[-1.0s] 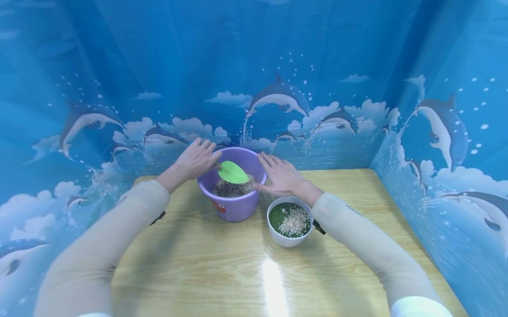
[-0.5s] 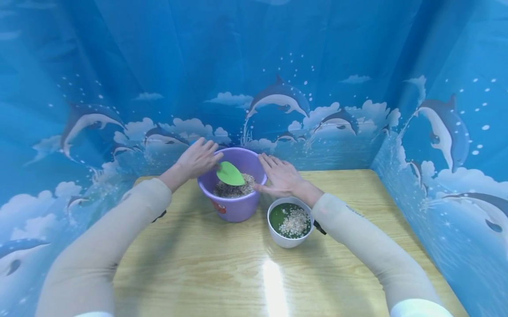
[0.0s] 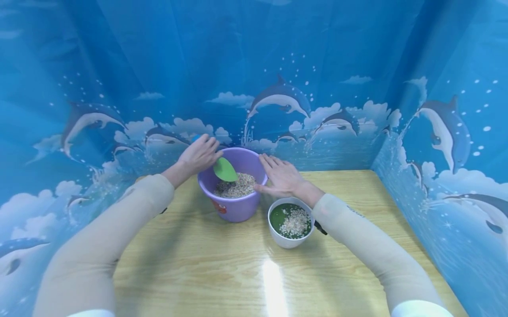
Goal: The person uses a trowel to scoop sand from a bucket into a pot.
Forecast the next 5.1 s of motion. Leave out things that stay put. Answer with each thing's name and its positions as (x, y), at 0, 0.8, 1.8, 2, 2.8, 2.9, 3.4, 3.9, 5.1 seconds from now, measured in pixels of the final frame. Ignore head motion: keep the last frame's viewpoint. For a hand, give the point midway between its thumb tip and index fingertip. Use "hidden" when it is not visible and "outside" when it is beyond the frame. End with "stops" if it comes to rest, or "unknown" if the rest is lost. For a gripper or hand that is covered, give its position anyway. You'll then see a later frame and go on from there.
green trowel with wooden handle: (221, 166) (222, 167) (225, 170) (227, 172) (230, 176) (232, 176) (232, 176) (236, 180) (237, 180)
left hand: (212, 155) (214, 155) (218, 158) (219, 161) (223, 165) (225, 166) (226, 167) (231, 171) (233, 175)

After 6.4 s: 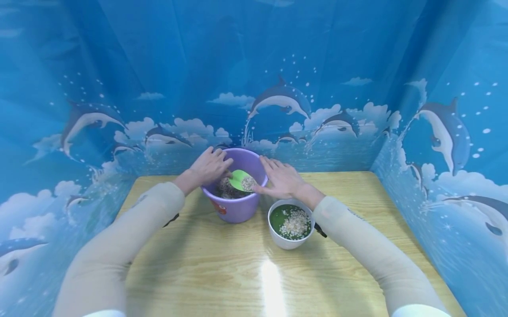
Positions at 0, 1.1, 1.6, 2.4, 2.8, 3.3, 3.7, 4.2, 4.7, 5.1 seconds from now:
green trowel with wooden handle: (235, 178) (232, 172) (233, 171) (232, 170) (231, 171) (234, 170) (239, 174) (248, 182) (259, 191) (264, 195)
left hand: (228, 171) (222, 167) (222, 167) (221, 166) (221, 167) (222, 166) (227, 170) (237, 176) (248, 185) (253, 190)

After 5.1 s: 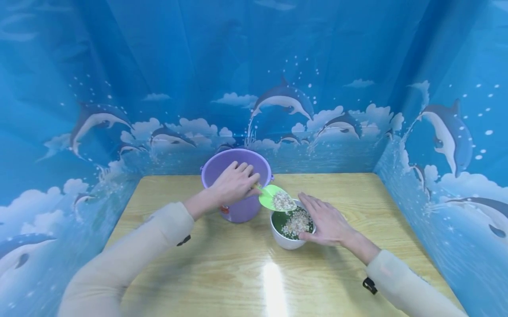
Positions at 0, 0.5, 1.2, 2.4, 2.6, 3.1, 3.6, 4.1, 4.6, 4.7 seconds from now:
left hand: (256, 190) (258, 190) (259, 189) (266, 185) (266, 186) (264, 179) (264, 179) (266, 183) (257, 187) (255, 187)

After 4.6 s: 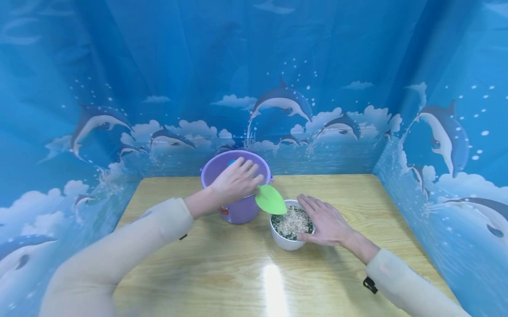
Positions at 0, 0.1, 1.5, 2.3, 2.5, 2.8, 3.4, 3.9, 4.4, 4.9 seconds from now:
green trowel with wooden handle: (265, 195) (264, 195) (238, 179) (232, 178) (232, 178) (231, 177) (228, 174) (225, 171) stops
left hand: (256, 188) (254, 188) (225, 175) (221, 172) (222, 173) (221, 173) (220, 168) (220, 162) stops

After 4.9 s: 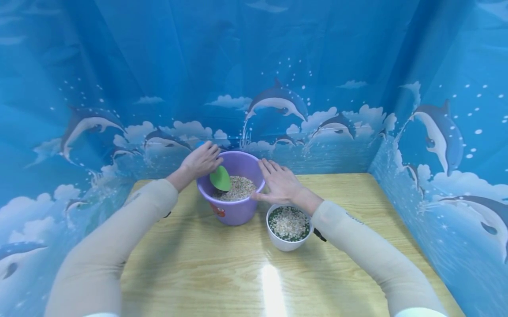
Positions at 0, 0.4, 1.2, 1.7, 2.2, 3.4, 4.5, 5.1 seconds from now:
green trowel with wooden handle: (217, 173) (218, 176) (221, 179) (223, 182) (223, 183) (227, 186) (227, 187) (232, 189)
left hand: (213, 164) (214, 164) (218, 168) (221, 172) (221, 174) (224, 179) (225, 179) (228, 183)

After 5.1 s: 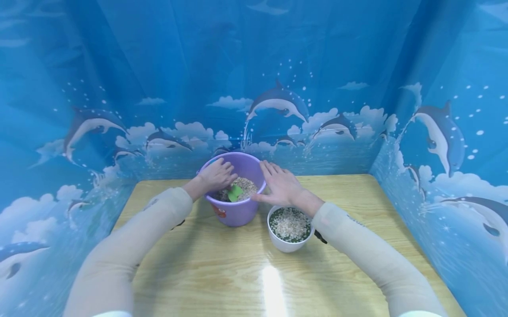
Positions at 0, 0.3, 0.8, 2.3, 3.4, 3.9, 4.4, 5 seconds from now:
green trowel with wooden handle: (233, 189) (234, 189) (235, 188) (232, 182) (230, 179) (233, 176) (240, 178) (257, 187)
left hand: (230, 184) (230, 183) (231, 182) (224, 176) (222, 175) (224, 173) (230, 174) (248, 182)

